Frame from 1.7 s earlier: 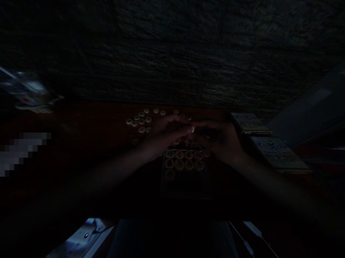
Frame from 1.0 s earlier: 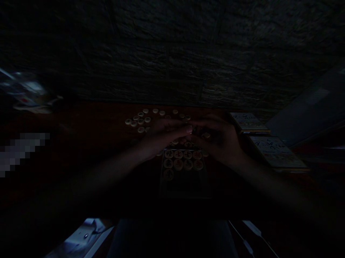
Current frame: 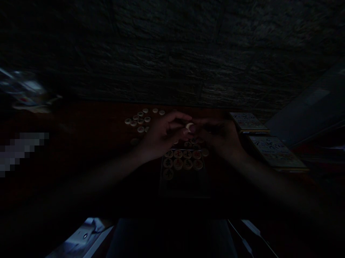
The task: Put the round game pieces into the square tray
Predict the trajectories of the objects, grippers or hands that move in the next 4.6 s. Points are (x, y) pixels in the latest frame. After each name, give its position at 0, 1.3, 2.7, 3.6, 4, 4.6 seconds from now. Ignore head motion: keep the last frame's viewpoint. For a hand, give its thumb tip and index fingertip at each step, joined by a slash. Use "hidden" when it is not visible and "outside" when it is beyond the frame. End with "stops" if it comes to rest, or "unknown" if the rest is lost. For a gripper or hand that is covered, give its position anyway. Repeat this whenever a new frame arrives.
left hand: (193, 131)/(193, 121) (195, 138)/(197, 128) (192, 136)/(193, 124) (190, 137)/(196, 126) stops
right hand: (190, 129)/(189, 124) (189, 133)/(189, 131) (190, 131)/(188, 129) (188, 133)/(188, 134) stops

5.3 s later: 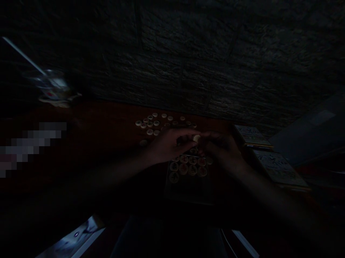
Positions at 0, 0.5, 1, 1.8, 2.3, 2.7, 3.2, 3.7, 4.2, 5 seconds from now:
round wooden game piece: (197, 138) (197, 137) (198, 136) (198, 137) (198, 137) (197, 148) hidden hidden hidden (182, 179)
left hand: (196, 143)/(202, 136) (195, 142)/(202, 135) (196, 141)/(204, 135) (196, 134)/(197, 141) (197, 136)/(194, 131) (197, 146)/(194, 140) (186, 134)/(188, 137) (187, 137)/(190, 140) (188, 137)/(190, 140) (170, 112)/(174, 111)
right hand: (197, 139)/(195, 140) (196, 139)/(195, 139) (195, 139)/(195, 140) (197, 138)/(195, 132) (198, 142)/(195, 132) (198, 153)/(194, 147) (196, 184)/(185, 181) (193, 186)/(180, 187) (195, 182)/(177, 187) (211, 133)/(205, 129)

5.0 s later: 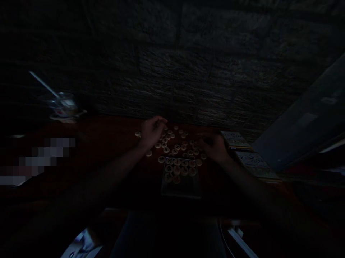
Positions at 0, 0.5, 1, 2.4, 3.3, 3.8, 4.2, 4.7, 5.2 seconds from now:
left hand: (163, 124)/(167, 123) (166, 91)/(171, 96) (166, 132)/(168, 132) (181, 143)/(183, 137) (180, 141)/(185, 138) (181, 141)/(182, 134) (179, 141)/(184, 137) (181, 141)/(183, 134) (180, 141)/(184, 140)
right hand: (198, 139)/(194, 136) (199, 138)/(194, 136) (201, 137)/(195, 135) (179, 140)/(180, 139) (178, 142)/(181, 141) (180, 138)/(178, 138) (178, 143)/(180, 141) (182, 138)/(179, 139) (181, 140)/(182, 142)

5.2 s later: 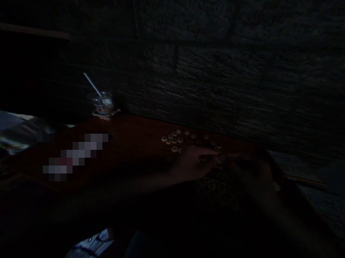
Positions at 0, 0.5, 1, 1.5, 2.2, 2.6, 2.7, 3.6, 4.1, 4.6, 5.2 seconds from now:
left hand: (221, 160)/(224, 157) (224, 162)/(227, 153) (219, 157)/(225, 154) (221, 159)/(226, 154) (222, 163)/(226, 155) (222, 154)/(224, 149) (223, 156)/(225, 150) (227, 159)/(227, 156) (227, 161)/(228, 160) (226, 164)/(227, 161) (227, 162)/(227, 163)
right hand: (222, 158)/(221, 160) (223, 157)/(220, 158) (219, 161)/(220, 157) (223, 158)/(220, 157) (222, 156)/(218, 159) (222, 160)/(220, 151) (221, 161)/(220, 151) (223, 164)/(221, 152) (221, 166)/(220, 153) stops

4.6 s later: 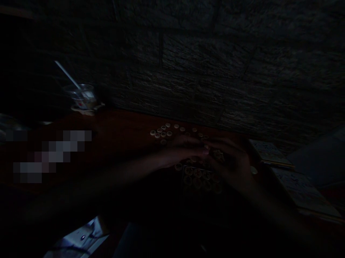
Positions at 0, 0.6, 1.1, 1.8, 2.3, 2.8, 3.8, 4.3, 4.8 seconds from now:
right hand: (205, 155)/(203, 145) (205, 156)/(203, 145) (204, 156)/(203, 144) (204, 156)/(203, 146) (205, 156)/(204, 145) (207, 156)/(204, 145) (207, 155)/(206, 144) (206, 156)/(205, 146) (210, 150)/(207, 143)

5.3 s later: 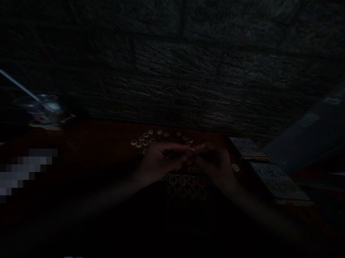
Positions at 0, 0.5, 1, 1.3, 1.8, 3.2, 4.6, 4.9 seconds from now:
round wooden game piece: (191, 151) (189, 152) (187, 149) (190, 155) (188, 149) (189, 182) hidden hidden
left hand: (190, 158)/(191, 149) (188, 157)/(192, 149) (190, 156)/(193, 145) (191, 163)/(195, 149) (186, 149)/(191, 142) (185, 150)/(187, 154) (173, 137)/(177, 143) (163, 134)/(168, 137)
right hand: (187, 154)/(189, 153) (187, 155)/(189, 154) (188, 154)/(186, 150) (185, 157)/(188, 157) (189, 157)/(185, 150) (195, 189)/(187, 181) (198, 161)/(194, 160) (201, 139)/(197, 137)

